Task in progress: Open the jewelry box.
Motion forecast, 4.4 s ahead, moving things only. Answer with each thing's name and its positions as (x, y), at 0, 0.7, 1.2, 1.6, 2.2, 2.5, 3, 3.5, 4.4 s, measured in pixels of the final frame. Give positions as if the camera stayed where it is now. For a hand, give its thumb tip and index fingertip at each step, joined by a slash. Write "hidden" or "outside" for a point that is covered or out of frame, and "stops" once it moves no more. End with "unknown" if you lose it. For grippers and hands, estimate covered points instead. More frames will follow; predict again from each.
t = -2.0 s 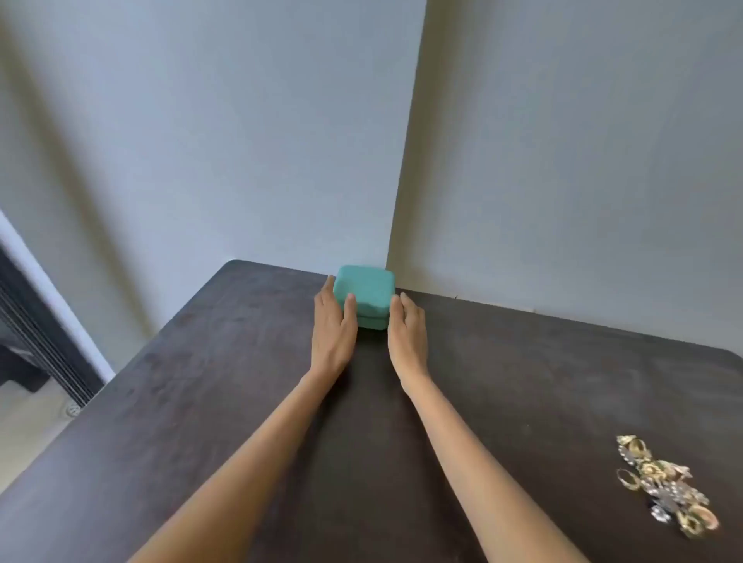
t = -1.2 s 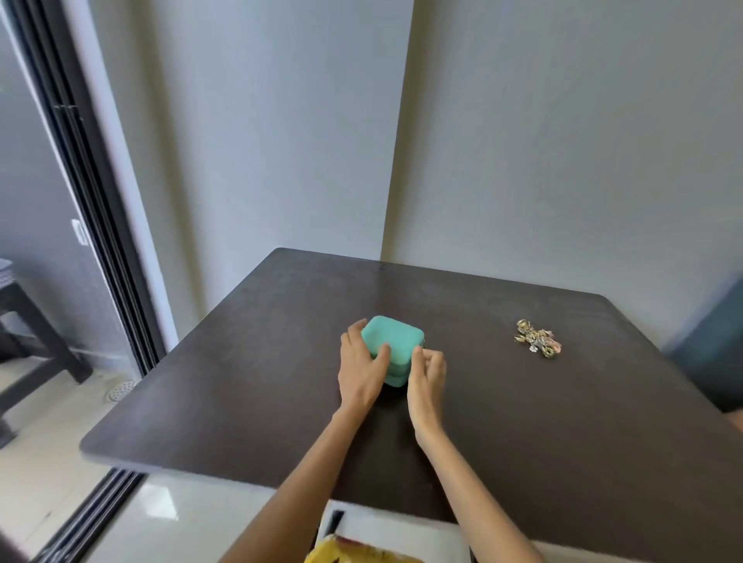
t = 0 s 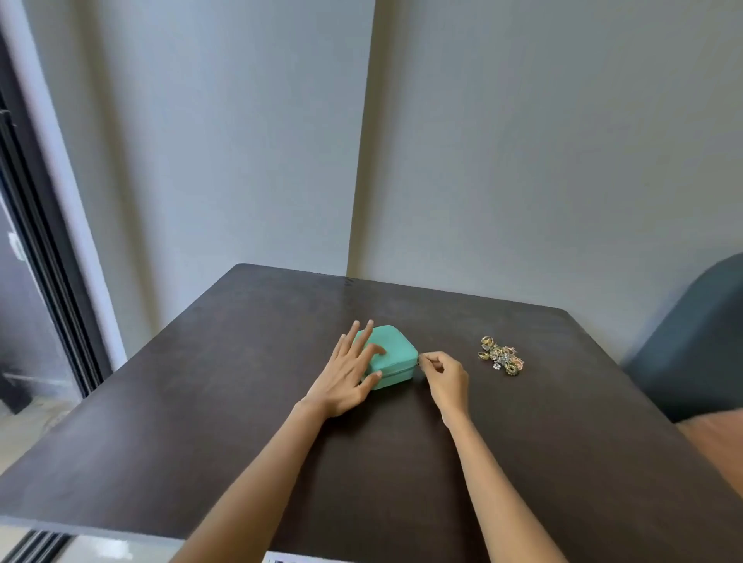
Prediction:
teal jewelry box: (389, 356) (392, 337) (391, 335) (391, 338) (382, 342) (373, 343) (369, 342) stops
left hand: (383, 369)/(384, 352) (401, 354)/(386, 339) (384, 363)/(389, 349) (396, 366)/(383, 374) (352, 356)/(351, 357) (335, 337)/(333, 337) (341, 322)/(350, 316) (366, 360)/(352, 318) (344, 318)/(328, 310)
right hand: (424, 361)/(419, 361) (409, 371)/(421, 361) (400, 363)/(417, 362) (399, 364)/(413, 358) (396, 342)/(414, 334) (389, 339)/(398, 330) (385, 337)/(391, 328) (405, 340)/(393, 334) (395, 348)/(398, 342)

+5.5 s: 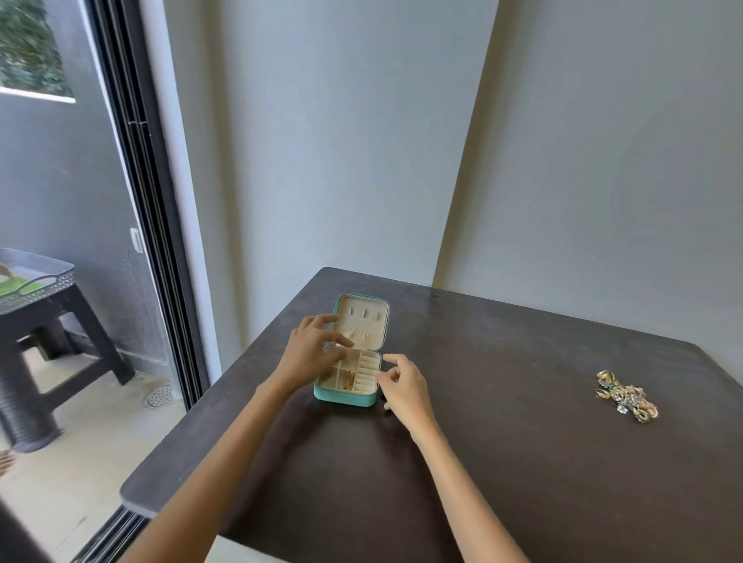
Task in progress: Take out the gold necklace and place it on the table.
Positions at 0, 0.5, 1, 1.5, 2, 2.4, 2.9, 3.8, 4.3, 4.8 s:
thick gold chain necklace: (346, 378) (347, 376) (391, 345) (459, 349) (498, 349) (500, 388) (508, 390) (551, 435) (615, 473) (545, 446)
left hand: (349, 351)/(353, 346) (359, 361)/(357, 360) (397, 329)/(405, 334) (465, 316)/(471, 319) (484, 347)/(487, 351) (503, 347)/(504, 361) (510, 359)/(508, 373) (570, 378)/(597, 379) (600, 398)/(633, 373) (522, 393)/(540, 383)
right hand: (379, 372)/(380, 360) (385, 375)/(379, 361) (398, 340)/(394, 328) (486, 296)/(484, 318) (518, 320)/(505, 324) (519, 335)/(519, 350) (565, 339)/(578, 358) (577, 402)/(566, 385) (663, 377)/(661, 404) (565, 389)/(555, 400)

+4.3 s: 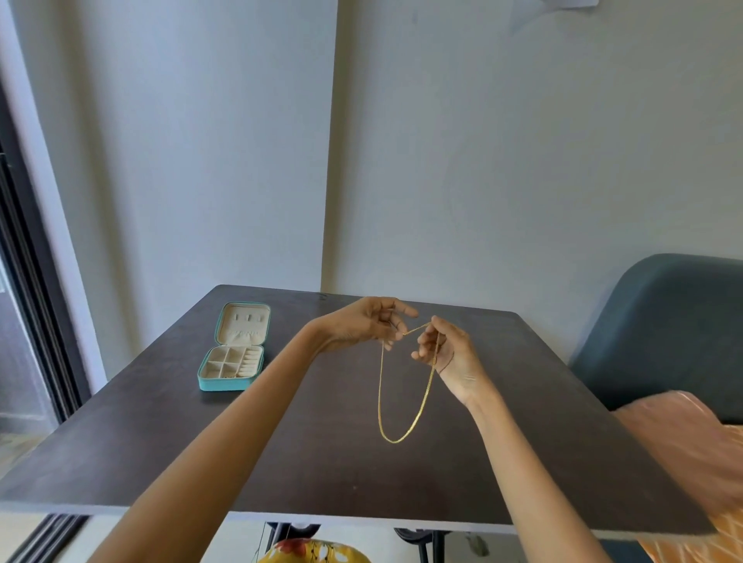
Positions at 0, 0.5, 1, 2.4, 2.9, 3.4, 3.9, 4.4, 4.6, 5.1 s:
thick gold chain necklace: (405, 385) (393, 380) (393, 362) (402, 355) (404, 356) (411, 355) (408, 357) (408, 360) (409, 360) (385, 361)
left hand: (396, 339)/(415, 319) (376, 359)/(388, 349) (377, 347)/(382, 339) (389, 338)/(397, 339) (390, 338)/(398, 342) (395, 336)/(405, 342) (393, 336)/(400, 338) (394, 344)/(401, 344) (394, 344)/(401, 342) (360, 342)/(369, 332)
right hand: (427, 318)/(423, 333) (405, 350)/(399, 360) (402, 340)/(404, 346) (400, 402)/(413, 394) (404, 399)/(420, 394) (407, 403)/(422, 396) (409, 397)/(423, 392) (406, 404)/(420, 397) (406, 403)/(419, 396) (386, 346)/(394, 356)

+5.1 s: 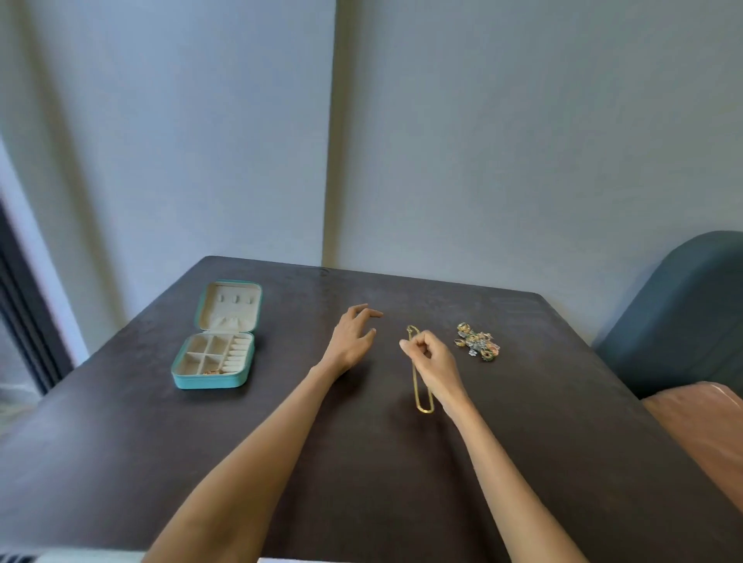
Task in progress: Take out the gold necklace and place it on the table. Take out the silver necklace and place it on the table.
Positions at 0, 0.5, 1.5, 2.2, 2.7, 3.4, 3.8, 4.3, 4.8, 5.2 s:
thin silver pendant necklace: hidden hidden (224, 338) (267, 328) (327, 330) (362, 382) (366, 383) (364, 346) (358, 357) (371, 374)
left hand: (366, 330)/(376, 317) (221, 332)/(231, 335) (234, 331)/(227, 332) (259, 318)/(259, 313) (298, 329)/(314, 335) (354, 354)/(360, 348) (362, 347)/(366, 354) (313, 316)/(310, 321) (302, 333)/(296, 342) (343, 385)/(342, 407)
right hand: (397, 339)/(406, 351) (246, 352)/(244, 348) (236, 346)/(239, 339) (284, 321)/(282, 332) (344, 311)/(345, 324) (371, 322)/(368, 335) (375, 327)/(375, 327) (403, 351)/(400, 348) (407, 333)/(400, 347) (392, 294)/(380, 331)

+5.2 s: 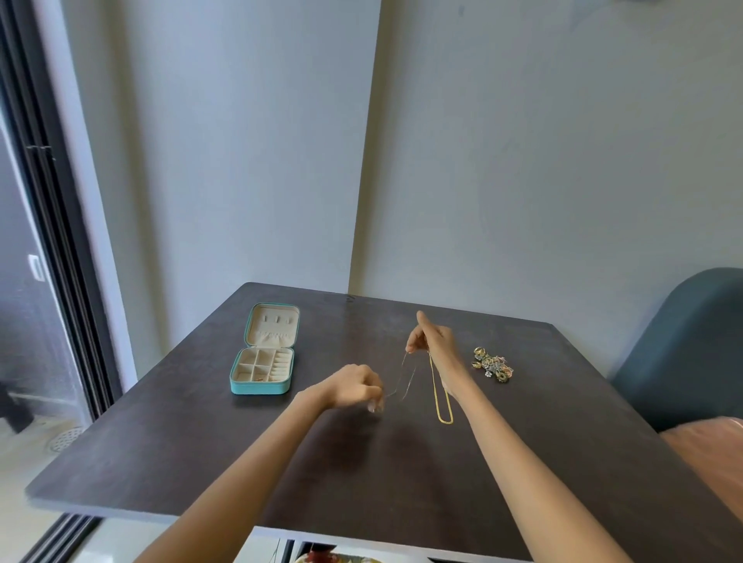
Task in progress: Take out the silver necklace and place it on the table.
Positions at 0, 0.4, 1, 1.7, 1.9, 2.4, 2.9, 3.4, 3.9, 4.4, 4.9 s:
thin silver pendant necklace: (402, 381) (396, 401) (398, 385) (397, 393) (384, 397) (389, 402) (397, 390) (396, 389) (404, 391) stops
left hand: (375, 393)/(374, 413) (395, 347)/(394, 338) (398, 316)/(404, 321) (404, 312)/(405, 319) (393, 331)/(393, 336) (397, 348)/(397, 349) (385, 337)/(395, 338) (391, 346)/(398, 350) stops
right hand: (418, 315)/(408, 347) (412, 307)/(418, 334) (402, 358)/(400, 340) (391, 441)/(388, 431) (389, 423)/(390, 409) (416, 382)/(408, 373) (410, 379)/(408, 377) (403, 413)/(416, 417) (404, 425)/(419, 423) stops

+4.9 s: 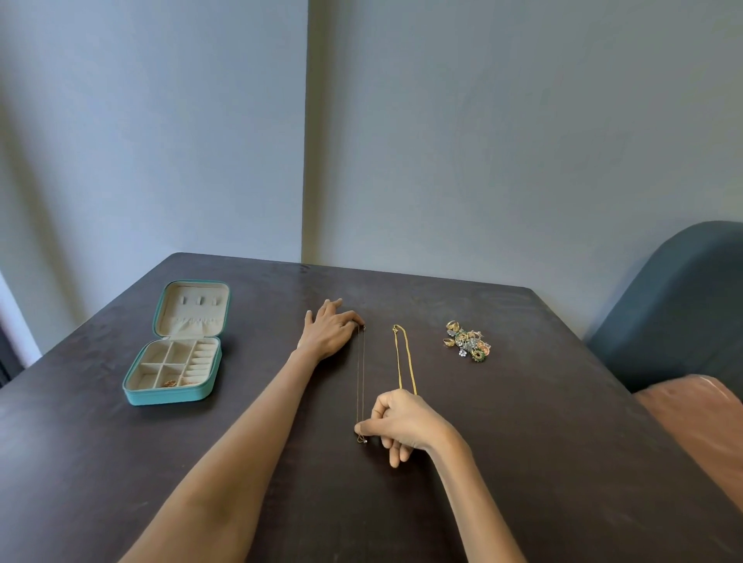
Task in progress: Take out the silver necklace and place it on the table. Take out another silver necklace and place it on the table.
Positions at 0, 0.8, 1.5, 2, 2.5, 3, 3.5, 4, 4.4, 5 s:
thin silver pendant necklace: (361, 383) (360, 386) (353, 396) stops
thin silver pendant necklace: hidden hidden hidden hidden hidden (161, 329) (233, 368) (273, 375) (320, 380) (323, 373)
left hand: (349, 321)/(363, 325) (348, 322)/(362, 326) (318, 312)/(333, 305) (175, 363)/(168, 371) (174, 366)/(176, 366) (168, 311)/(158, 316) (226, 288)/(219, 293) (318, 312)/(322, 316) (332, 320)/(336, 324) (321, 316)/(323, 321)
right hand: (357, 427)/(375, 427) (361, 433)/(376, 429) (336, 359)/(350, 376) (191, 362)/(190, 360) (190, 368)/(187, 369) (176, 339)/(182, 327) (249, 305)/(241, 314) (333, 324)/(324, 319) (339, 328)/(337, 329) (334, 334)/(328, 340)

